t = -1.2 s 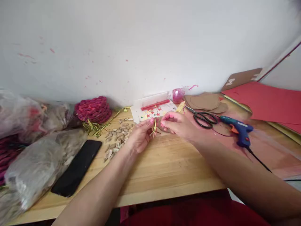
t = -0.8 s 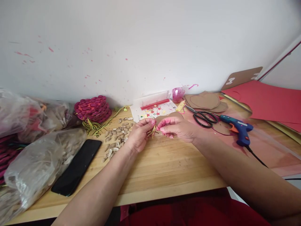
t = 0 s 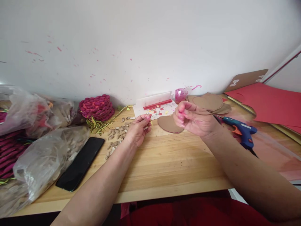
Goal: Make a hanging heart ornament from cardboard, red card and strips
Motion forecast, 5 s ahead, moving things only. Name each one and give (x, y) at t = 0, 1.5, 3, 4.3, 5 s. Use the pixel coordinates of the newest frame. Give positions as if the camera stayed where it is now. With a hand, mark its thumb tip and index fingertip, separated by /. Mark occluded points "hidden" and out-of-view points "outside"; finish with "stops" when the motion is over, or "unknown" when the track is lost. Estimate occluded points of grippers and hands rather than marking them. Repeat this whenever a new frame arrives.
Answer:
small bunch of yellow and dark paper strips: (150, 122) (162, 131) (163, 128) (159, 128) (160, 127)
left hand: (153, 117)/(148, 118) (166, 124)/(166, 126) (168, 126)/(165, 128) (165, 124)/(162, 127) (166, 125)/(163, 128)
right hand: (179, 113)/(178, 112) (163, 121)/(164, 120) (165, 115)/(167, 113) (163, 121)/(160, 121) (162, 121)/(160, 121)

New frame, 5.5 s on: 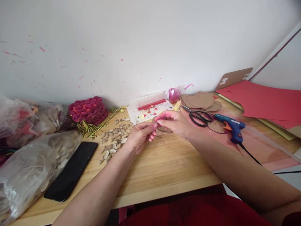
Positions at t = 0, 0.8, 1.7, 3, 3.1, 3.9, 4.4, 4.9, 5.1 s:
small bunch of yellow and dark paper strips: (155, 127) (154, 128) (153, 127) (153, 124) (155, 125) (153, 125) (153, 121) (150, 120) (151, 124)
left hand: (161, 125)/(158, 127) (159, 125)/(156, 127) (157, 124)/(154, 126) (153, 123)/(152, 126) (154, 127)/(154, 129) (150, 122)/(150, 124) (150, 122)/(149, 125) (149, 119)/(147, 123) (151, 120)/(150, 124)
right hand: (156, 122)/(156, 121) (154, 124)/(153, 122) (158, 116)/(162, 120) (159, 124)/(159, 126) (160, 123)/(160, 125) (151, 128)/(154, 129) (155, 119)/(157, 122) (157, 113)/(161, 117) (150, 125)/(152, 126)

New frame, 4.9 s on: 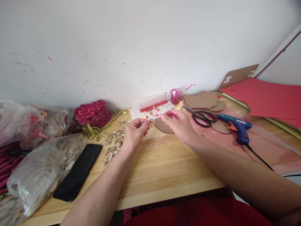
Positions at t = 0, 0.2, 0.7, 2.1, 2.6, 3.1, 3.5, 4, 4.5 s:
small bunch of yellow and dark paper strips: (152, 122) (153, 126) (155, 125) (158, 127) (160, 127) (158, 128) (159, 133) (160, 131) (162, 131)
left hand: (151, 120)/(149, 125) (153, 122)/(152, 126) (155, 125)/(154, 128) (158, 128)/(157, 129) (157, 124)/(156, 125) (152, 127)/(155, 128) (155, 134)/(157, 136) (159, 134)/(157, 136) (160, 131)/(159, 131)
right hand: (159, 115)/(163, 118) (152, 127)/(154, 128) (159, 125)/(158, 129) (156, 123)/(159, 125) (154, 127)/(158, 127) (155, 129)/(160, 130) (155, 131)/(159, 130) (156, 128)/(158, 129) (155, 126)/(159, 126)

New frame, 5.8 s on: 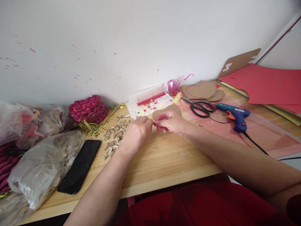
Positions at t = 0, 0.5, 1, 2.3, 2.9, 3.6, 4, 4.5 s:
small bunch of yellow and dark paper strips: (155, 124) (159, 124) (158, 122) (157, 119) (155, 118) stops
left hand: (150, 124)/(152, 126) (152, 120)/(154, 122) (152, 118)/(153, 120) (154, 119)/(154, 120) (154, 119)/(153, 120) stops
right hand: (154, 123)/(156, 124) (155, 123)/(157, 121) (154, 122)/(155, 121) (154, 115)/(155, 118) (154, 119)/(152, 111) (155, 114)/(154, 111) (156, 115)/(156, 118) (156, 116)/(153, 113)

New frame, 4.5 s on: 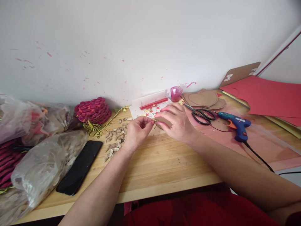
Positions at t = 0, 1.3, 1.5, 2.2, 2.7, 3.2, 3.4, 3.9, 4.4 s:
small bunch of yellow and dark paper strips: (155, 122) (156, 126) (157, 125) (159, 126) (158, 128) (158, 127) (158, 129) (163, 127) (162, 128)
left hand: (155, 122)/(153, 124) (154, 126)/(156, 127) (155, 126)/(157, 127) (158, 125)/(157, 125) (150, 124)/(153, 124) (153, 127)/(155, 130) (154, 130)/(156, 132) (156, 126)/(157, 126) (153, 125)/(155, 126)
right hand: (158, 121)/(156, 118) (157, 123)/(158, 127) (156, 121)/(158, 125) (155, 122)/(159, 121) (155, 128)/(158, 127) (157, 126)/(160, 128) (159, 126)/(159, 128) (157, 129)/(160, 127) (157, 129)/(160, 128)

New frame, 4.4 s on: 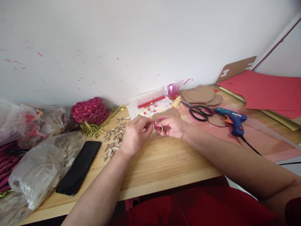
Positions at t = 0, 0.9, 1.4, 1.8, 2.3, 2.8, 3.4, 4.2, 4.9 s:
small bunch of yellow and dark paper strips: (159, 126) (160, 129) (161, 127) (160, 126) (160, 127) (155, 125) (154, 125) (153, 121) (153, 121)
left hand: (150, 123)/(153, 123) (153, 127)/(154, 129) (154, 123)/(154, 125) (156, 123)/(153, 123) (156, 123)/(154, 125) (151, 124)/(152, 125) (150, 125)/(152, 126) (156, 121)/(151, 126) (156, 120)/(152, 125)

